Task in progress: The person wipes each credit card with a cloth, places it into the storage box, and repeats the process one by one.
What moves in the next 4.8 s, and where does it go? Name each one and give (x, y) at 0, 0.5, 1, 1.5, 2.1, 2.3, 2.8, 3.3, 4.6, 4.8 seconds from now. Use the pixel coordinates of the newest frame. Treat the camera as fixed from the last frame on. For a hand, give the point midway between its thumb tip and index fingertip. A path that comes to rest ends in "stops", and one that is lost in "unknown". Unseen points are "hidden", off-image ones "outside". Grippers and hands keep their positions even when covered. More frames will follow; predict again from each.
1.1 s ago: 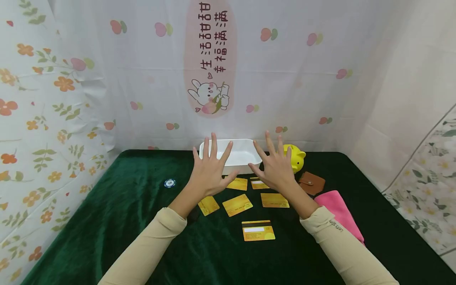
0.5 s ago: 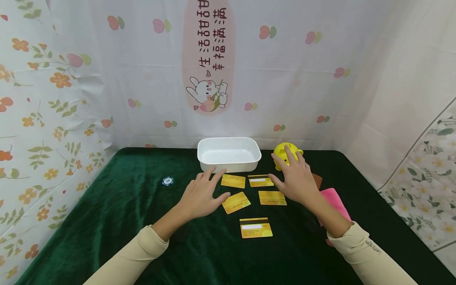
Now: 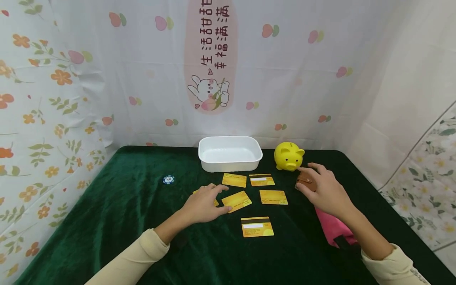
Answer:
pink cloth: (332, 225) (332, 225) (337, 219) (335, 222) (332, 222) (332, 223) (324, 216) (301, 208) (260, 194) (261, 195)
yellow credit card: (237, 201) (237, 201) (237, 201) (239, 202) (241, 197) (241, 196) (242, 194) (241, 192) (234, 181) (234, 182)
left hand: (232, 198) (233, 203) (230, 206) (232, 205) (235, 197) (236, 196) (235, 192) (235, 190) (238, 180) (239, 180)
right hand: (301, 178) (327, 197) (329, 209) (330, 210) (329, 209) (329, 210) (320, 204) (299, 192) (257, 188) (256, 188)

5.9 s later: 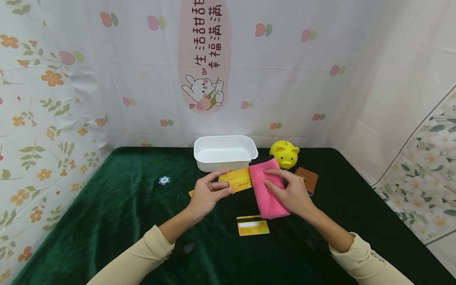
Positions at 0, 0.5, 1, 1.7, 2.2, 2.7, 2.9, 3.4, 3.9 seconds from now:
yellow credit card: (239, 180) (241, 179) (241, 181) (240, 181) (241, 181) (240, 178) (241, 177) (232, 173) (233, 175)
left hand: (233, 181) (230, 179) (233, 185) (232, 185) (232, 185) (230, 183) (230, 183) (226, 179) (224, 174)
right hand: (268, 179) (272, 178) (272, 179) (275, 177) (277, 175) (277, 172) (277, 174) (274, 177) (278, 174)

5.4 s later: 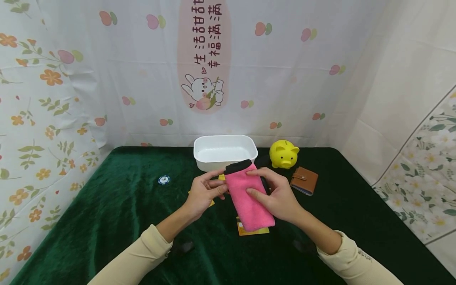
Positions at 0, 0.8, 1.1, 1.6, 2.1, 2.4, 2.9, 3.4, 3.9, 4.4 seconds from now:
pink cloth: (249, 196) (257, 193) (260, 191) (263, 187) (266, 188) (265, 189) (266, 192) (265, 192) (262, 194) (260, 195)
yellow credit card: (224, 180) (231, 180) (233, 180) (235, 176) (225, 167) (222, 164) (221, 155) stops
left hand: (229, 177) (229, 179) (229, 179) (225, 176) (216, 167) (213, 162) (212, 152) (208, 154) (206, 173) (203, 187)
right hand: (250, 183) (259, 180) (261, 178) (266, 173) (267, 173) (267, 175) (268, 176) (267, 177) (264, 178) (262, 181)

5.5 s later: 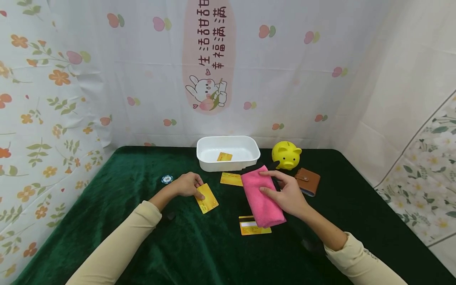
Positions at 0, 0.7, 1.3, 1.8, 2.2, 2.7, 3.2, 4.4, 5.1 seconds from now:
pink cloth: (263, 197) (262, 198) (258, 196) (257, 194) (252, 190) (249, 191) (249, 190) (266, 188) (269, 187)
yellow credit card: (206, 198) (208, 187) (226, 180) (231, 180) (231, 179) (229, 182) (231, 184) (240, 178) (239, 175)
left hand: (205, 193) (204, 181) (219, 178) (225, 178) (229, 179) (232, 180) (233, 181) (230, 179) (226, 177)
right hand: (264, 182) (263, 183) (260, 181) (260, 180) (255, 177) (253, 177) (252, 179) (270, 173) (273, 172)

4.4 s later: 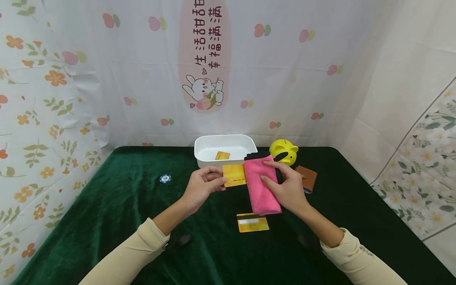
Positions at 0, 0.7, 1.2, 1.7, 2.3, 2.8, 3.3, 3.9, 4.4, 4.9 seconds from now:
pink cloth: (262, 185) (266, 185) (266, 185) (265, 188) (266, 187) (269, 183) (258, 191) (250, 190) stops
yellow credit card: (236, 175) (234, 173) (236, 175) (236, 175) (232, 176) (235, 176) (232, 178) (228, 180) stops
right hand: (266, 171) (269, 170) (270, 172) (268, 174) (270, 173) (274, 170) (262, 178) (253, 177) (249, 175) (249, 176)

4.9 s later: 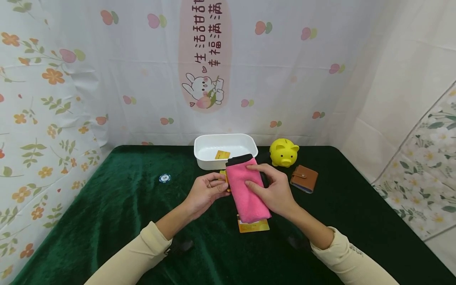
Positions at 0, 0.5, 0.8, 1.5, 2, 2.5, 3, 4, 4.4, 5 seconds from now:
pink cloth: (248, 189) (254, 188) (258, 189) (263, 189) (266, 191) (269, 189) (271, 189) (271, 192) (268, 193) (267, 194)
yellow credit card: (227, 183) (231, 179) (233, 179) (236, 180) (237, 181) (238, 179) (232, 167) (218, 159) (218, 155) (218, 155)
left hand: (230, 182) (229, 181) (229, 181) (230, 183) (230, 184) (227, 181) (219, 171) (211, 160) (221, 168) (227, 176)
right hand: (250, 176) (257, 175) (261, 175) (266, 176) (268, 176) (271, 174) (274, 174) (273, 178) (270, 179) (270, 180)

